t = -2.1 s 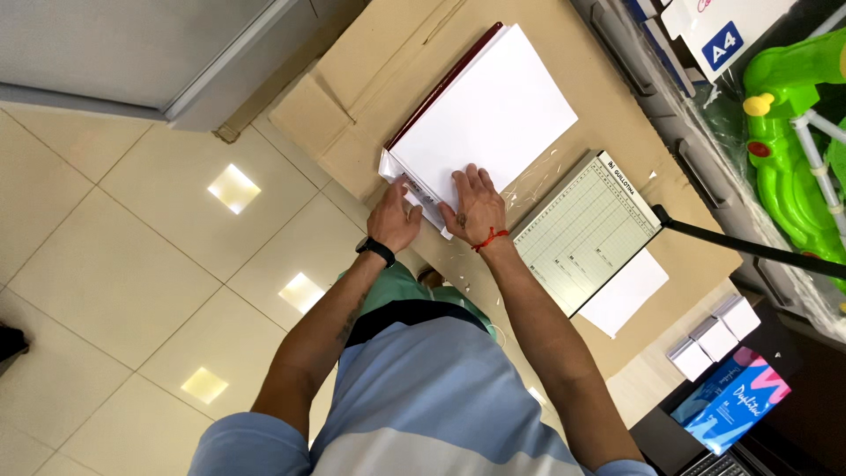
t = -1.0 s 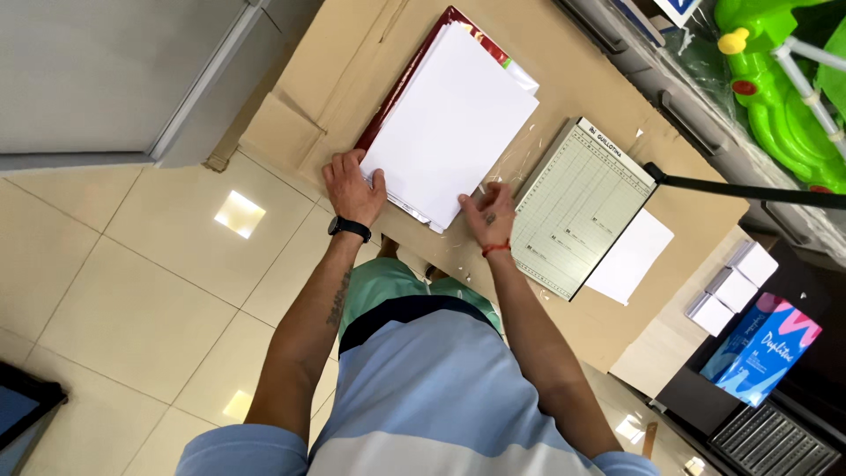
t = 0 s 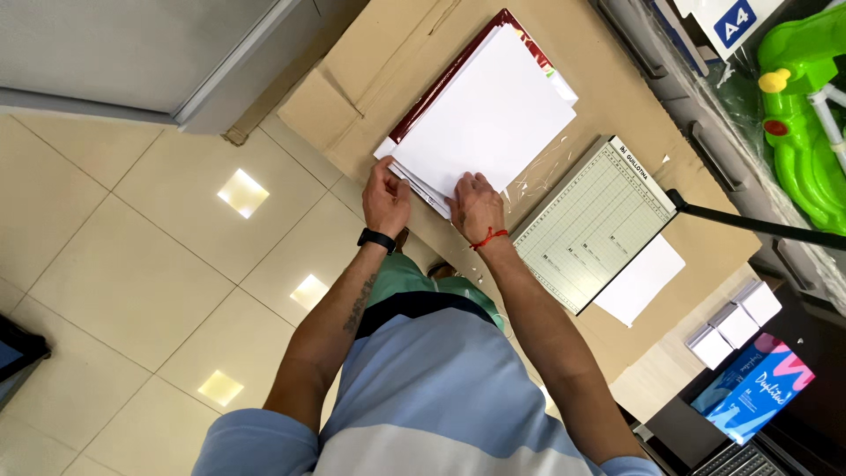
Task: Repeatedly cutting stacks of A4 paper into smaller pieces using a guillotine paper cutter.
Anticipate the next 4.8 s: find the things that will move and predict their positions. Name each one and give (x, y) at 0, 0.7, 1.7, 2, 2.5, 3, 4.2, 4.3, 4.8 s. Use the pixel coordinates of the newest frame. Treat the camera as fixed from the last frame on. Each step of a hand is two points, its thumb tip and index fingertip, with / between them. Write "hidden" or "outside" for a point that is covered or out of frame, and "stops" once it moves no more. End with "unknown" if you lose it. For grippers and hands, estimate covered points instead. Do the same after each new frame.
thin batch of white paper sheets: (484, 122) (484, 120) (487, 119) (487, 116) (484, 120) (494, 120) (631, 275) stops
left hand: (403, 181)/(395, 160) (397, 173)/(389, 154) (433, 189)/(432, 181) (434, 187)/(432, 180) (432, 186)/(429, 181) (419, 183)/(392, 157) (581, 235)/(588, 228) (583, 239)/(590, 232) (591, 251)/(594, 240)
right hand: (448, 196)/(457, 192) (438, 196)/(454, 184) (443, 196)/(455, 168) (457, 192)/(456, 167) (446, 196)/(456, 167) (467, 193)/(467, 179) (656, 318)/(674, 315) (659, 313)/(675, 309) (658, 302)/(670, 294)

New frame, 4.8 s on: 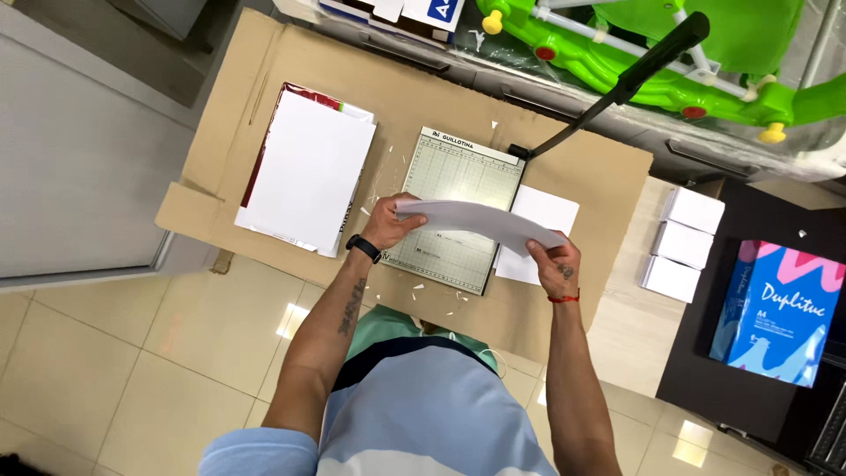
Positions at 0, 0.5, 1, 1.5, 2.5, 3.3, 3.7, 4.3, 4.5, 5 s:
thin batch of white paper sheets: (478, 221) (474, 226) (463, 211) (447, 200) (473, 194) (484, 201) (520, 239) (518, 227) stops
left hand: (428, 220)/(425, 209) (430, 226)/(435, 211) (414, 212)/(416, 200) (402, 173)/(420, 172) (451, 192)/(452, 185) (458, 195)/(448, 195) (455, 189)/(452, 177) (483, 226)/(491, 197) stops
right hand: (529, 242)/(536, 230) (521, 238)/(527, 227) (504, 226)/(511, 215) (505, 216)/(511, 204) (497, 206)/(499, 198) (495, 220)/(506, 207) (521, 261)/(534, 279) (512, 253)/(525, 265) (509, 251)/(525, 255) (512, 255)/(523, 258)

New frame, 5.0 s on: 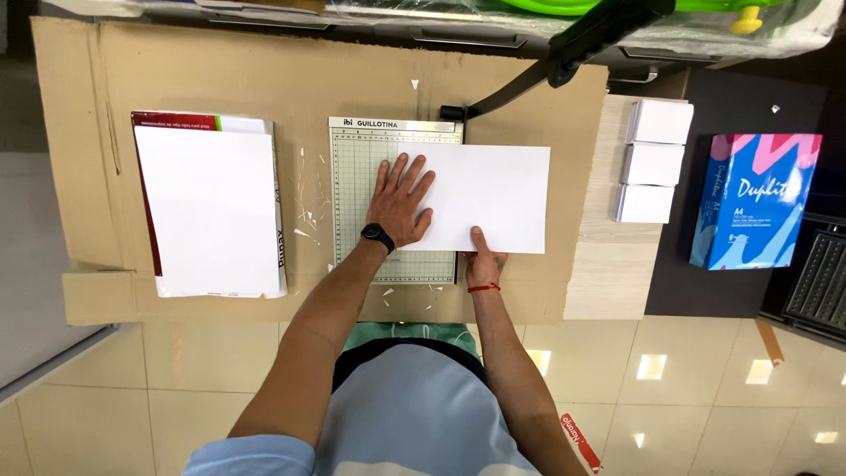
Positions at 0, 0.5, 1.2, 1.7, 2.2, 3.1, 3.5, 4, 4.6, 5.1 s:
thin batch of white paper sheets: (473, 198) (468, 198) (467, 197) (463, 191) (430, 177) stops
black guillotine blade lever: (549, 69) (549, 69) (549, 69) (525, 161) (465, 209) (456, 208) stops
left hand: (431, 210)/(434, 173) (437, 208)/(443, 172) (447, 215)/(443, 170) (455, 204)/(456, 164) (453, 198)/(460, 164) (450, 207)/(458, 164) stops
right hand: (472, 226)/(486, 223) (479, 229)/(482, 231) (479, 207)/(485, 199) (509, 159)/(519, 151) (453, 316)/(458, 306) (436, 303)/(440, 305) (435, 299)/(439, 301) (437, 301)/(440, 303) (438, 299)/(443, 302) (432, 306)/(442, 303)

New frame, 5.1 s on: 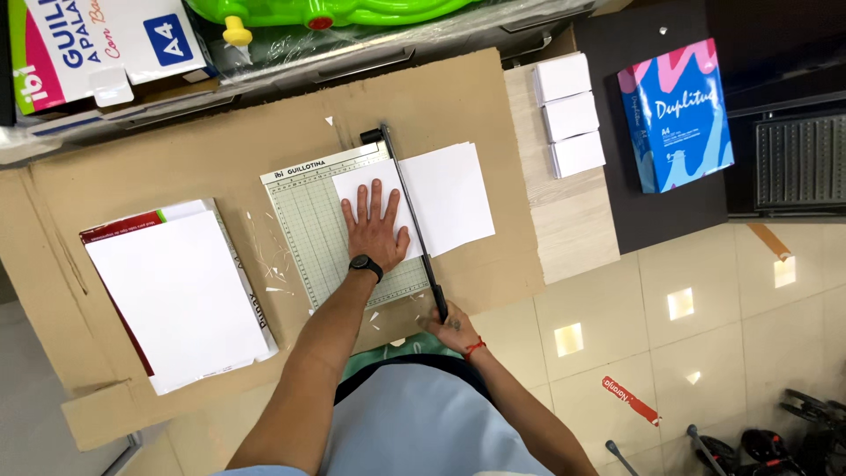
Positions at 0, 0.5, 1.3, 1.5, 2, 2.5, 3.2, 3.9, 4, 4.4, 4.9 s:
thin batch of white paper sheets: (377, 212) (375, 210) (376, 215) (379, 216) (377, 211) (376, 207) (377, 207) (481, 247) (501, 244) (521, 233) (484, 226)
cut half-sheets of white paper: (447, 200) (447, 200) (447, 200) (447, 200) (448, 197) (461, 200) (483, 217) (488, 234) (506, 234) (526, 229) (489, 222)
black guillotine blade lever: (415, 222) (423, 245) (384, 50) stops
left hand: (406, 228)/(398, 190) (405, 222)/(393, 181) (403, 224)/(391, 183) (403, 230)/(396, 189) (406, 227)/(397, 187) (405, 223)/(392, 186) (408, 223)/(396, 185) (484, 258)/(488, 220) (473, 254)/(460, 214) (497, 243)/(490, 231) (463, 246)/(454, 233)
right hand: (422, 324)/(432, 318) (424, 318)/(443, 340) outside (438, 111)/(423, 116) (456, 216)/(489, 191) (467, 219)/(495, 202) (503, 232)/(504, 225) (491, 247)/(497, 235) (507, 246)/(513, 236) (533, 236)/(537, 233) (498, 235)/(503, 225)

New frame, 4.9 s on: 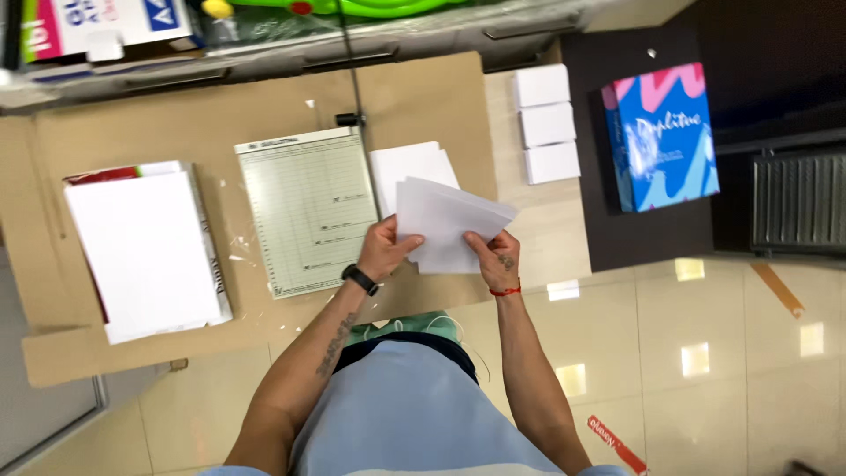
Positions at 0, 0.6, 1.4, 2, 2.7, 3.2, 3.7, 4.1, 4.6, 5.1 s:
thin batch of white paper sheets: (449, 225) (296, 212) (311, 219) (306, 237) (330, 308) (359, 328) (348, 301) (337, 288) stops
cut half-sheets of white paper: (452, 219) (271, 215) (283, 221) (278, 236) (313, 312) (350, 338) (341, 313) (329, 296) hidden hidden
pile of cut white paper: (410, 169) (410, 169) (410, 169) (410, 169) (410, 169) (410, 169) (410, 169) (410, 169) (410, 169) (425, 208)
left hand: (425, 240)/(418, 226) (252, 221)/(254, 203) (275, 215)/(275, 202) (281, 244)/(275, 232) (314, 328)/(311, 321) (344, 354)/(338, 341) (324, 309)/(316, 309) (318, 304)/(318, 302) (358, 288)/(360, 274) (415, 199)/(404, 149)
right hand: (464, 236)/(470, 227) (298, 215)/(293, 192) (305, 203)/(303, 191) (298, 218)/(303, 223) (328, 299)/(333, 304) (360, 328)/(366, 329) (362, 320)/(365, 320) (353, 286)/(358, 286) (395, 299)/(395, 299) (439, 306)/(437, 309)

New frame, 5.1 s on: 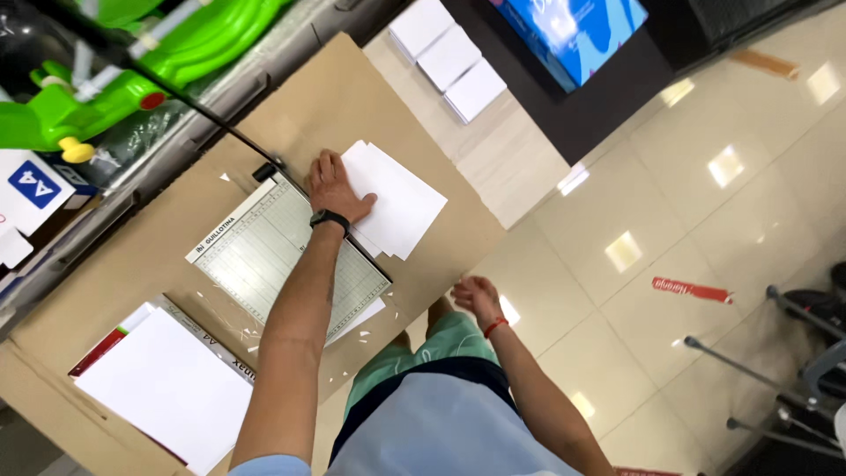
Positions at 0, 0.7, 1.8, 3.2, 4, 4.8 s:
pile of cut white paper: (390, 198) (482, 256) (416, 173) (379, 182) stops
white cut paper sheet: hidden hidden hidden (425, 251) (385, 349) (387, 348)
left hand: (376, 197)/(337, 157) (455, 253)/(431, 216) (387, 199)/(378, 188) (409, 283)/(409, 278) (370, 368)/(371, 364) (361, 364)/(372, 365)
right hand: (459, 276)/(460, 279) (504, 263)/(509, 256) (430, 186)/(436, 178) (467, 243)/(469, 240) (420, 354)/(426, 350) (423, 343)/(427, 340)

